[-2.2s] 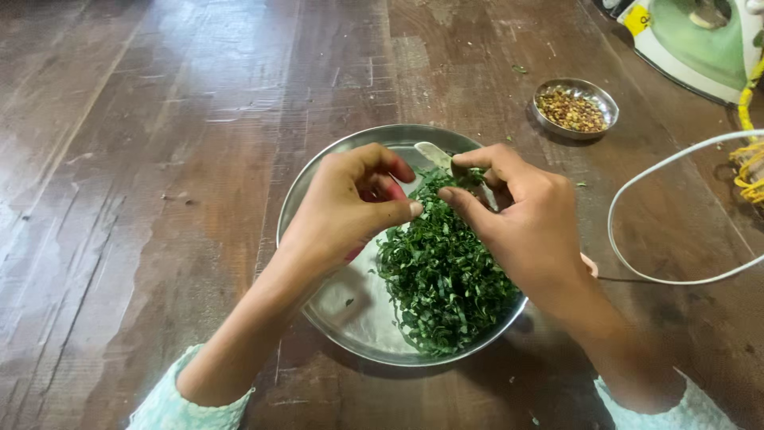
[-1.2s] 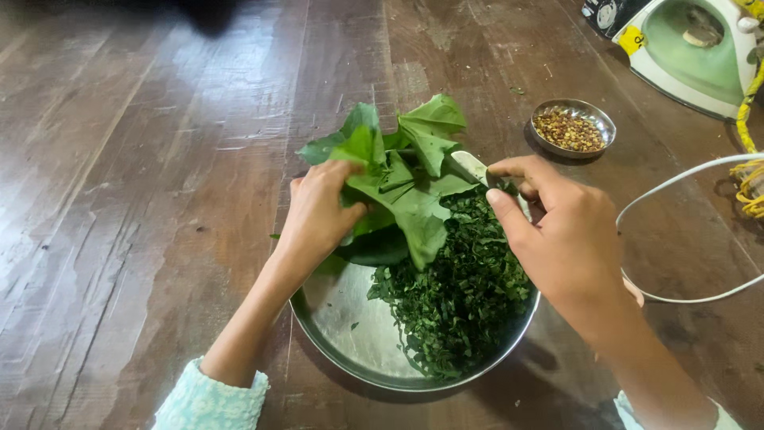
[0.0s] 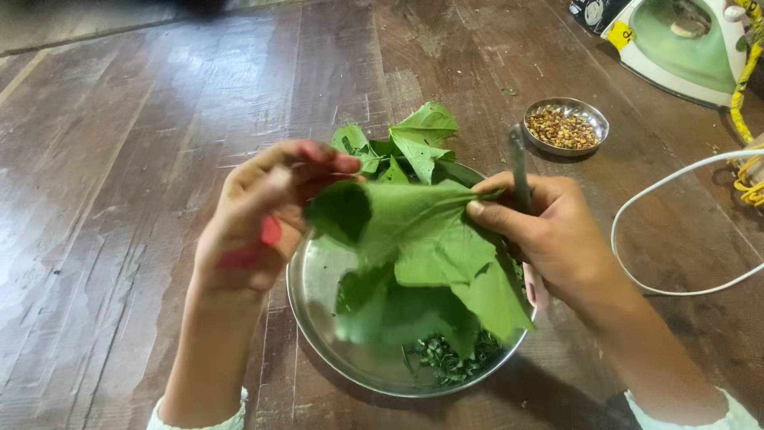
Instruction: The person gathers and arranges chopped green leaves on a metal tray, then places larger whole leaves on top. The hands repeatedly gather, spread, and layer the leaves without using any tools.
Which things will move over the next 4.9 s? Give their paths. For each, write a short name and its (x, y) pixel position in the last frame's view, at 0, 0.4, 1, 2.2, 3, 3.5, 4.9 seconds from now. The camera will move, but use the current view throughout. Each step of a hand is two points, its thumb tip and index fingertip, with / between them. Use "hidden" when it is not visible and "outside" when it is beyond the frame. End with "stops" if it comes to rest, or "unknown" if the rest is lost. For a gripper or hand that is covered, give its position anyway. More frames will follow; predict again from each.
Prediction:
knife with pink handle: (524, 213) (501, 235) (499, 236) (502, 234) (498, 246) (465, 157) (454, 183)
bundle of large green leaves: (424, 251) (445, 294) (441, 263) (428, 249) (426, 245) (323, 195) (389, 219)
left hand: (298, 185)/(326, 164) (440, 287)/(457, 262) (438, 247)/(428, 224) (414, 236)/(414, 213) (430, 259)/(425, 219) (304, 172)/(300, 145) (363, 237)/(353, 206)
right hand: (473, 214)/(466, 202) (453, 240)/(447, 230) (450, 240)/(455, 230) (442, 230)/(446, 230) (441, 241)/(443, 224) (400, 157)/(426, 147) (409, 176)/(390, 168)

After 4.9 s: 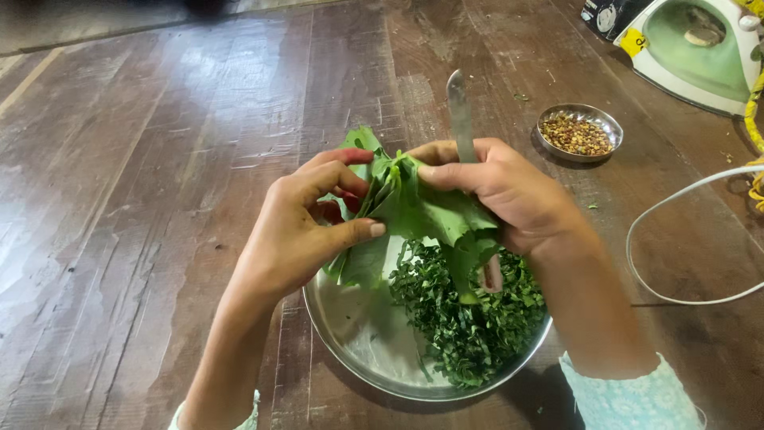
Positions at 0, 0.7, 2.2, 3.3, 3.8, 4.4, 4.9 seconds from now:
knife with pink handle: (472, 179) (461, 180) (453, 181) (453, 180) (442, 193) (441, 201) (498, 254)
bundle of large green leaves: (406, 215) (406, 214) (395, 217) (371, 234) (376, 219) (376, 221) (397, 240)
left hand: (380, 232)/(370, 201) (366, 198)/(349, 180) (366, 199)/(361, 181) (361, 201)/(364, 182) (368, 185)/(353, 178) (378, 180)/(381, 171) (410, 211)/(419, 200)
right hand: (426, 172)/(407, 164) (421, 175)/(382, 162) (396, 185)/(397, 182) (382, 208)/(382, 178) (390, 180)/(389, 176) (404, 160)/(394, 173) (477, 186)/(461, 200)

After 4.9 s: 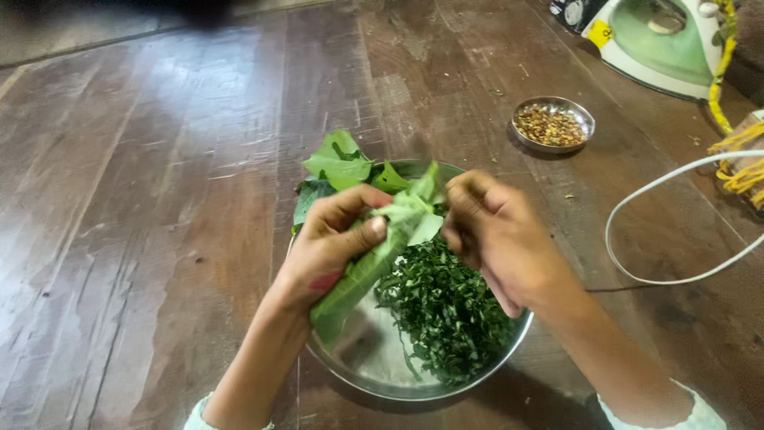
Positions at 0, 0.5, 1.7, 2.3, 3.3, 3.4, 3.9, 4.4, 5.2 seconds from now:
knife with pink handle: (477, 257) (463, 247) hidden (494, 286) (495, 259) (487, 253) (496, 261) (481, 269) (509, 245)
bundle of large green leaves: (376, 251) (392, 267) (438, 255) (370, 280) (405, 290) (406, 293) (409, 300) (421, 300) (410, 296)
left hand: (387, 222)/(396, 209) (412, 240)/(413, 231) (451, 279)/(443, 246) (400, 241)/(412, 233) (420, 239)/(438, 242) (424, 242)/(439, 249) (439, 265)/(448, 272) (441, 259)/(451, 256) (422, 229)/(450, 237)
right hand: (452, 192)/(438, 206) (437, 235)/(427, 246) (464, 243)/(464, 284) (501, 270)/(517, 306) (461, 280)/(484, 262) (454, 292)/(482, 260) (449, 281)/(495, 269) (450, 273)/(469, 274) (493, 246)/(497, 264)

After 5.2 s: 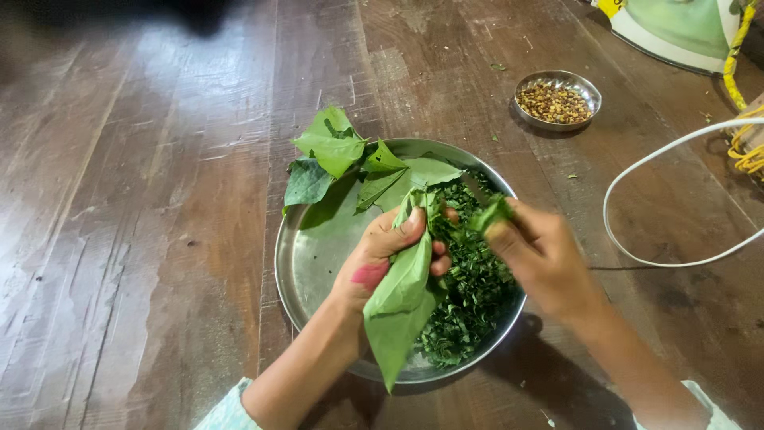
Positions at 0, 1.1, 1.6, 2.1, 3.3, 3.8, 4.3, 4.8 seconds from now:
knife with pink handle: (507, 227) (494, 247) (479, 245) (504, 218) (499, 255) (499, 277) (509, 271) (517, 249)
bundle of large green leaves: (403, 281) (421, 287) (420, 271) (411, 256) (446, 280) (438, 309) (457, 262) (465, 248)
left hand: (416, 211)/(446, 219) (447, 236)/(459, 237) (442, 230)/(444, 221) (427, 217)/(435, 205) (433, 243)/(442, 240) (426, 281)/(441, 266) (449, 225)/(443, 214) (471, 255)/(463, 207)
right hand: (491, 228)/(494, 247) (463, 252)/(495, 255) (461, 247)/(461, 269) (467, 238)/(489, 234) (474, 260)/(465, 244) (462, 304)/(441, 254) (474, 233)/(475, 231) (483, 237)/(478, 232)

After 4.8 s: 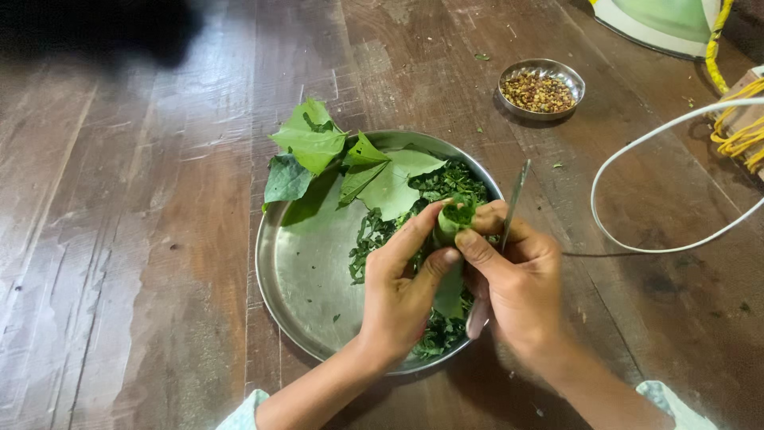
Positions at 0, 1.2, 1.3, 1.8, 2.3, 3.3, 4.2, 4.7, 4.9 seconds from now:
knife with pink handle: (501, 245) (478, 238) (478, 239) (473, 242) (486, 246) (481, 234) (480, 241) stops
bundle of large green leaves: (449, 245) (444, 246) (444, 248) (443, 249) (437, 243) (431, 255) (434, 254) (432, 259) (429, 262)
left hand: (455, 252)/(446, 204) (434, 251)/(442, 221) (436, 255)/(446, 227) (443, 255)/(448, 236) (441, 248)/(448, 215) (440, 252)/(443, 219) (452, 259)/(445, 226) stops
right hand: (467, 234)/(463, 228) (447, 251)/(459, 205) (448, 249)/(461, 207) (460, 239)/(457, 215) (477, 225)/(460, 202) (447, 259)/(462, 201) (461, 240)/(460, 221) (461, 242)/(456, 225) (459, 240)/(452, 222)

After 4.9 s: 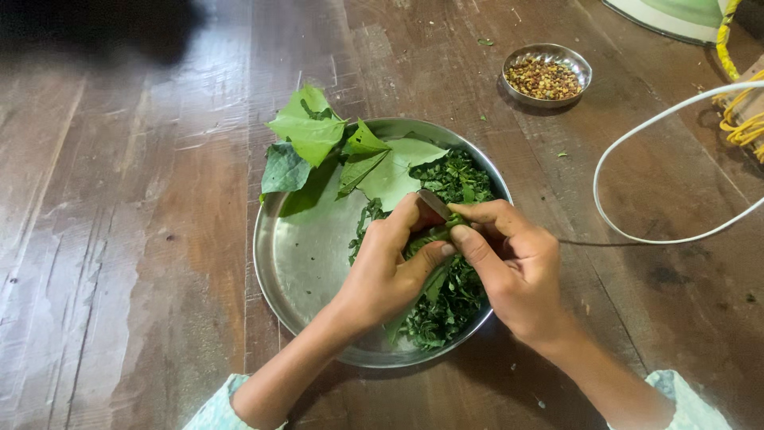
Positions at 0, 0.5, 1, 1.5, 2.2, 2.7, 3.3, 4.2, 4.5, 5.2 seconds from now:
knife with pink handle: (477, 233) (493, 244) (509, 228) (511, 225) (493, 252) (489, 221) (484, 242) (487, 259) (480, 255) (473, 263)
bundle of large green leaves: (430, 253) (432, 260) (407, 264) (405, 260) (415, 278) (406, 264) (405, 268) (395, 301) (391, 293) (384, 294)
left hand: (451, 245)/(446, 218) (451, 249)/(438, 227) (428, 236)/(422, 213) (422, 231)/(411, 207) (452, 259)/(455, 226) (434, 238)/(449, 235) (437, 248)/(456, 231) (443, 273)/(434, 294) (439, 259)/(431, 279) (435, 258)/(418, 278)
right hand: (460, 231)/(453, 213) (473, 221)/(458, 210) (492, 200)/(492, 174) (452, 234)/(500, 192) (460, 240)/(457, 236) (475, 214)/(470, 197) (444, 250)/(464, 243) (454, 278)/(487, 272) (450, 265)/(482, 270) (455, 262)/(457, 278)

